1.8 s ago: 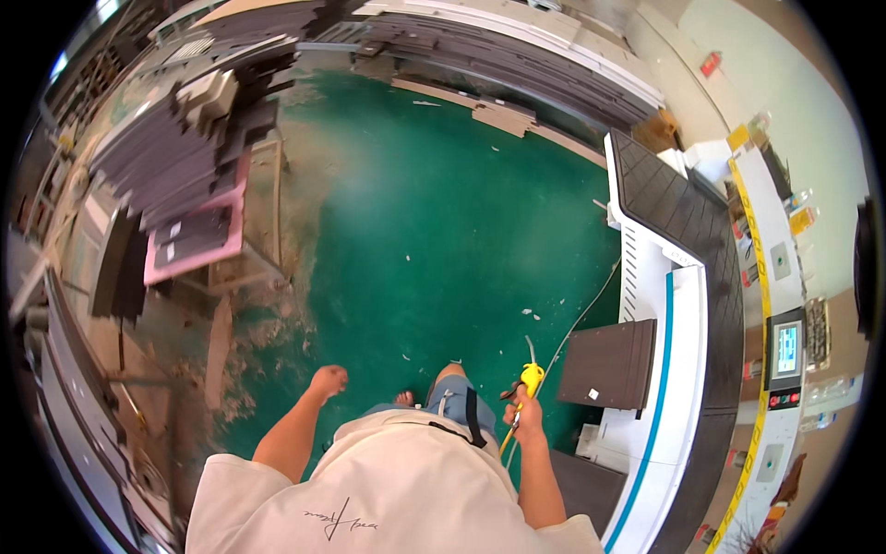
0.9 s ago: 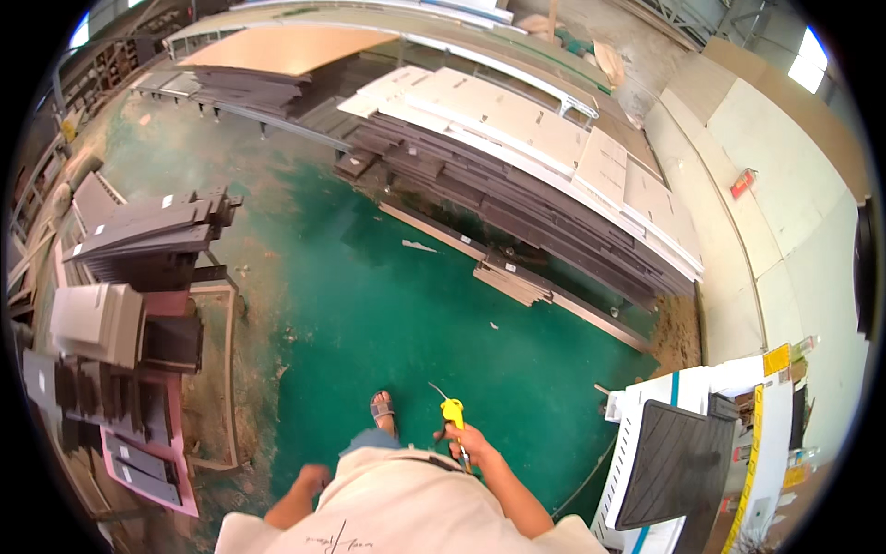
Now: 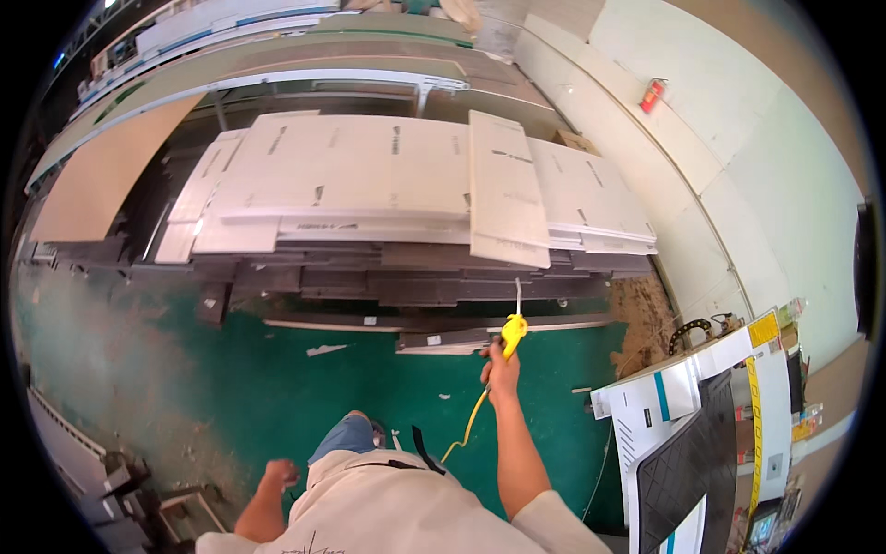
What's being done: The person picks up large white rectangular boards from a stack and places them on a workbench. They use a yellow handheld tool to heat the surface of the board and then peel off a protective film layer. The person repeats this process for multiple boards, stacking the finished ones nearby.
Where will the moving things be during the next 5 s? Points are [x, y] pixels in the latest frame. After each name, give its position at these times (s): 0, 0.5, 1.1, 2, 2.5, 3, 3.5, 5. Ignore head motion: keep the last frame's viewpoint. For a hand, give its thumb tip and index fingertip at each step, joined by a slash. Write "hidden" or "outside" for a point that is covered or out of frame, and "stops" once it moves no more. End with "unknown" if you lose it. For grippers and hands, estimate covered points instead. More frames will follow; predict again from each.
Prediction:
yellow air blow gun with hose: [514, 332] [556, 261] [525, 271] [595, 514] outside outside outside [674, 530]
white rectangular PET board: [505, 190] [505, 190] [499, 181] [587, 398] [624, 476] [653, 495] [668, 502] [647, 497]
left hand: [290, 463]/[291, 469] [451, 250]/[448, 260] [452, 249]/[449, 258] [521, 376]/[529, 373] [593, 459]/[594, 461] [630, 501]/[616, 509] [648, 529]/[643, 527] [670, 408]/[673, 397]
right hand: [494, 344]/[492, 346] [546, 269]/[546, 272] [515, 276]/[519, 273] [595, 501]/[585, 504] outside outside outside [668, 532]/[662, 535]

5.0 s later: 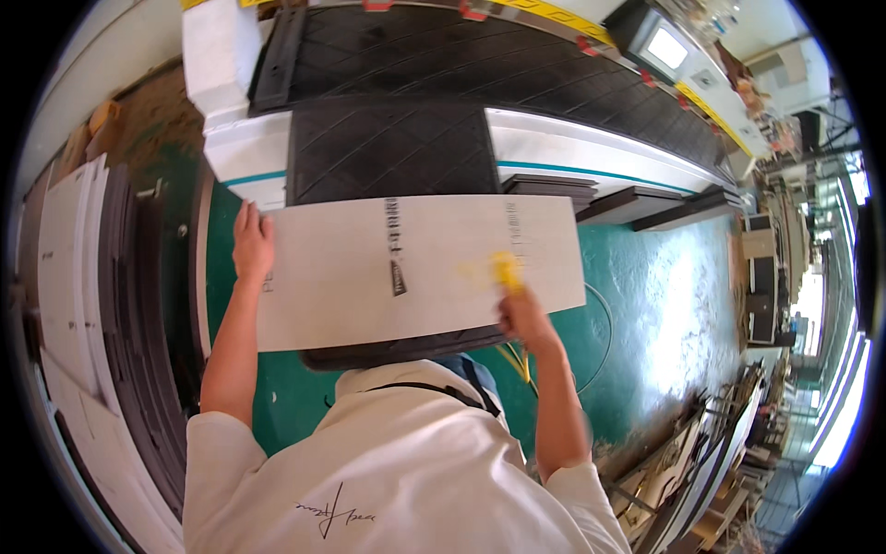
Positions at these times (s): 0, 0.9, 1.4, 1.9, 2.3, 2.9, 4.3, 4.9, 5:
yellow air blow gun with hose: [507, 271] [594, 338] [422, 382] [409, 296] [563, 263] [525, 302] [330, 258] [218, 259] [229, 244]
white rectangular PET board: [419, 270] [415, 265] [428, 229] [413, 162] [423, 167] [419, 165] [408, 263] [408, 263] [413, 269]
left hand: [264, 220]/[251, 205] [266, 350]/[274, 310] [242, 283]/[259, 248] [332, 146]/[304, 139] [325, 150]/[294, 139] [324, 156]/[293, 144] [317, 357]/[315, 324] [236, 264]/[223, 269] [244, 251]/[231, 256]
right hand: [498, 295]/[498, 303] [589, 358]/[586, 352] [443, 396]/[423, 352] [414, 323]/[421, 282] [543, 285]/[560, 263] [532, 316]/[530, 321] [319, 294]/[319, 279] [618, 1]/outside outside

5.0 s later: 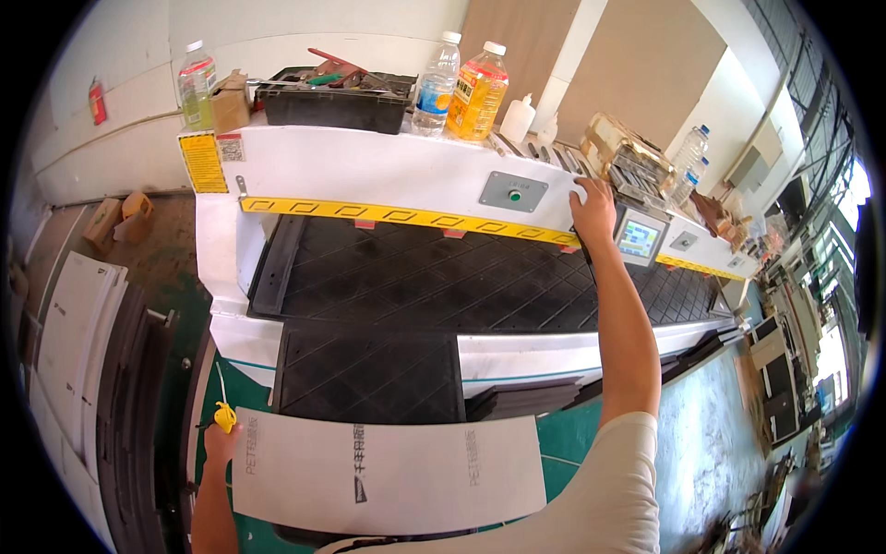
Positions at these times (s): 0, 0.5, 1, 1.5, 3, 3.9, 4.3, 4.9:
yellow air blow gun with hose: [224, 417] [212, 407] [187, 432] [211, 472] [205, 470] [210, 471] [225, 474] [221, 462]
small metal scraper blade: hidden [531, 170] [541, 427] [539, 411] [538, 409] [541, 413] [518, 418] [480, 425]
left hand: [236, 427]/[225, 426] [231, 414]/[223, 411] [203, 446]/[201, 446] [231, 484]/[228, 490] [225, 483]/[227, 490] [234, 484]/[232, 488] [248, 491]/[246, 489] [245, 471]/[255, 471]
right hand: [570, 195]/[573, 179] [530, 172]/[533, 169] [546, 418]/[545, 418] [539, 417]/[541, 416] [538, 413]/[540, 410] [532, 412]/[535, 410] [361, 420]/[361, 425] [475, 430]/[482, 429]

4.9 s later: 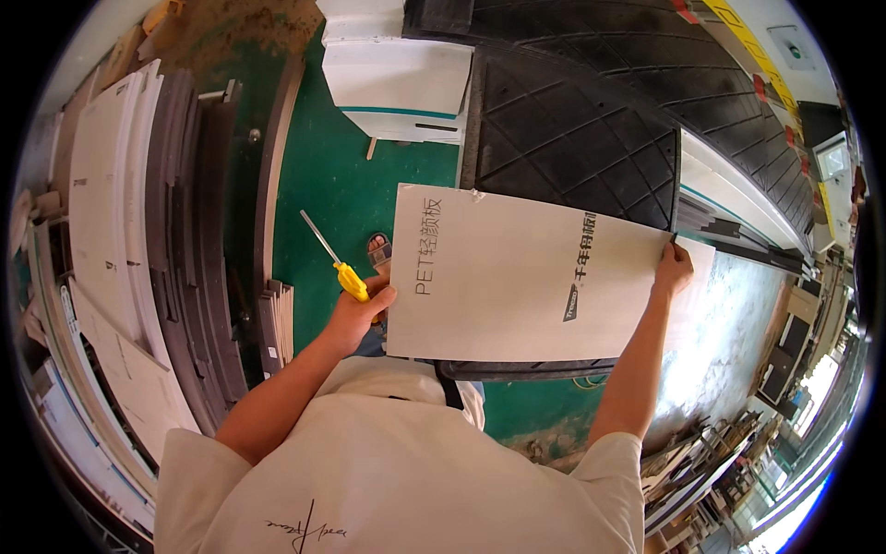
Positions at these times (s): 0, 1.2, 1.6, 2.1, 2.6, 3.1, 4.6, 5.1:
yellow air blow gun with hose: [350, 281] [369, 279] [364, 279] [381, 327] [370, 343] [371, 348] [400, 364] [301, 356]
white rectangular PET board: [554, 277] [524, 279] [535, 287] [508, 285] [507, 282] [486, 312] [494, 330] [498, 338]
small metal scraper blade: [673, 238] [457, 189] [441, 187] [420, 184] [408, 178] [396, 172] hidden hidden
left hand: [393, 289]/[400, 280] [406, 291]/[411, 279] [405, 294]/[404, 288] [408, 330]/[405, 326] [397, 328]/[399, 326] [399, 333]/[402, 331] [430, 361]/[422, 332] [328, 356]/[317, 342]
right hand: [668, 242]/[670, 243] [456, 185]/[457, 185] [374, 191]/[374, 191] [420, 186]/[416, 178] [414, 294]/[398, 291] [412, 186]/[410, 184] [399, 339]/[397, 336] [412, 366]/[410, 364]

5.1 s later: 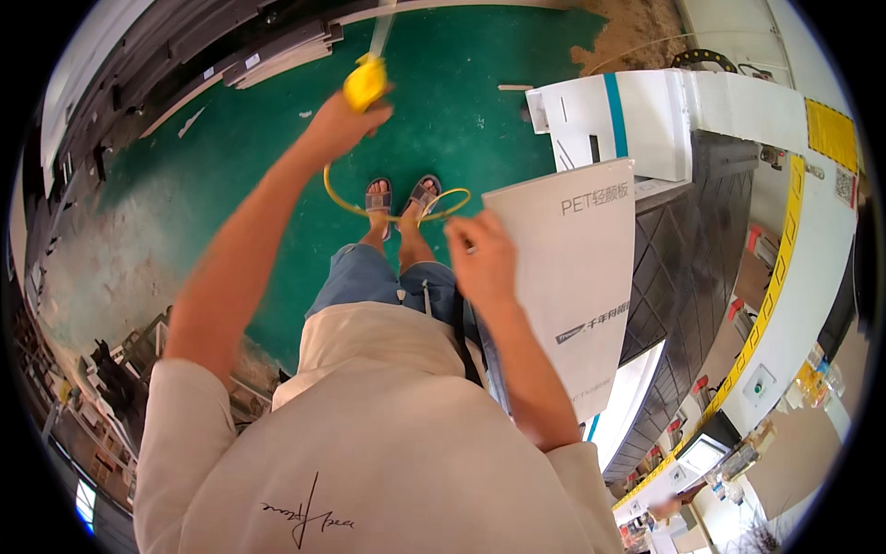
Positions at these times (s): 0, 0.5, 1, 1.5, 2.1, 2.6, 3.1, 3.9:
yellow air blow gun with hose: [365, 83] [602, 156] [595, 151] [590, 140] [595, 138] [530, 183] hidden hidden
white rectangular PET board: [574, 298] [559, 304] [564, 297] [563, 299] [564, 301] [561, 337] [551, 356] [551, 414]
small metal scraper blade: hidden hidden hidden hidden hidden [487, 279] [519, 403] [512, 408]
left hand: [390, 119]/[389, 98] [559, 180]/[560, 154] [557, 182]/[552, 165] [546, 184]/[540, 167] [544, 160]/[535, 145] [501, 214]/[486, 198] [517, 187]/[489, 176] [534, 325]/[509, 317]
right hand: [456, 228]/[455, 224] [496, 199]/[485, 194] [519, 291]/[507, 289] [501, 192]/[481, 187] [525, 341]/[511, 336] [515, 279]/[511, 279] [535, 408]/[524, 406] [533, 407]/[526, 410]

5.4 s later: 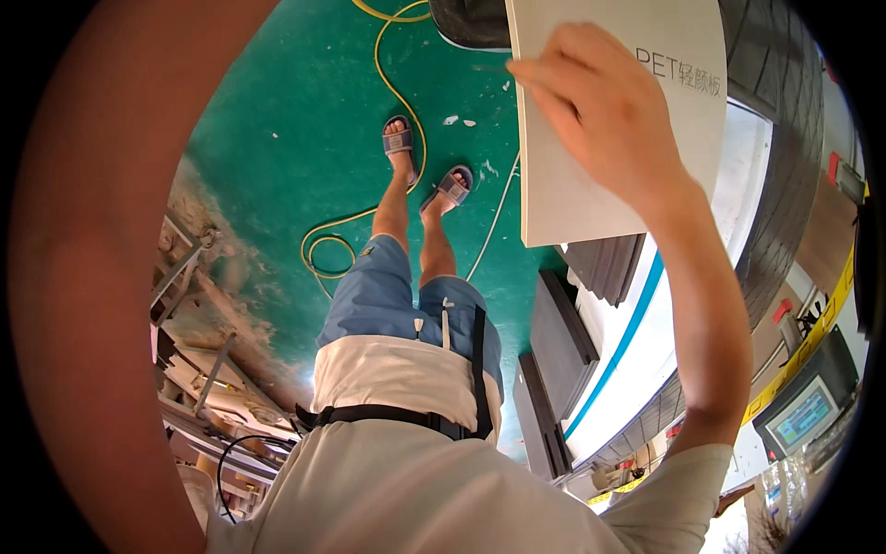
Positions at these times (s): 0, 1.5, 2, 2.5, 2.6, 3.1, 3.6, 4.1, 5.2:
white rectangular PET board: [623, 69] [622, 74] [606, 93] [608, 107] [604, 107] [602, 100] [608, 90] [616, 85] outside
small metal scraper blade: [489, 68] [703, 208] [630, 209] [572, 214] [497, 227] [413, 267] [705, 206] [724, 223] [543, 227]
right hand: [541, 116]/[531, 98] [705, 228]/[711, 221] [628, 241]/[634, 234] [581, 245]/[588, 234] [524, 255]/[534, 241] [441, 286]/[440, 272] [695, 229]/[696, 229] [713, 232]/[714, 230] [527, 230]/[527, 227]

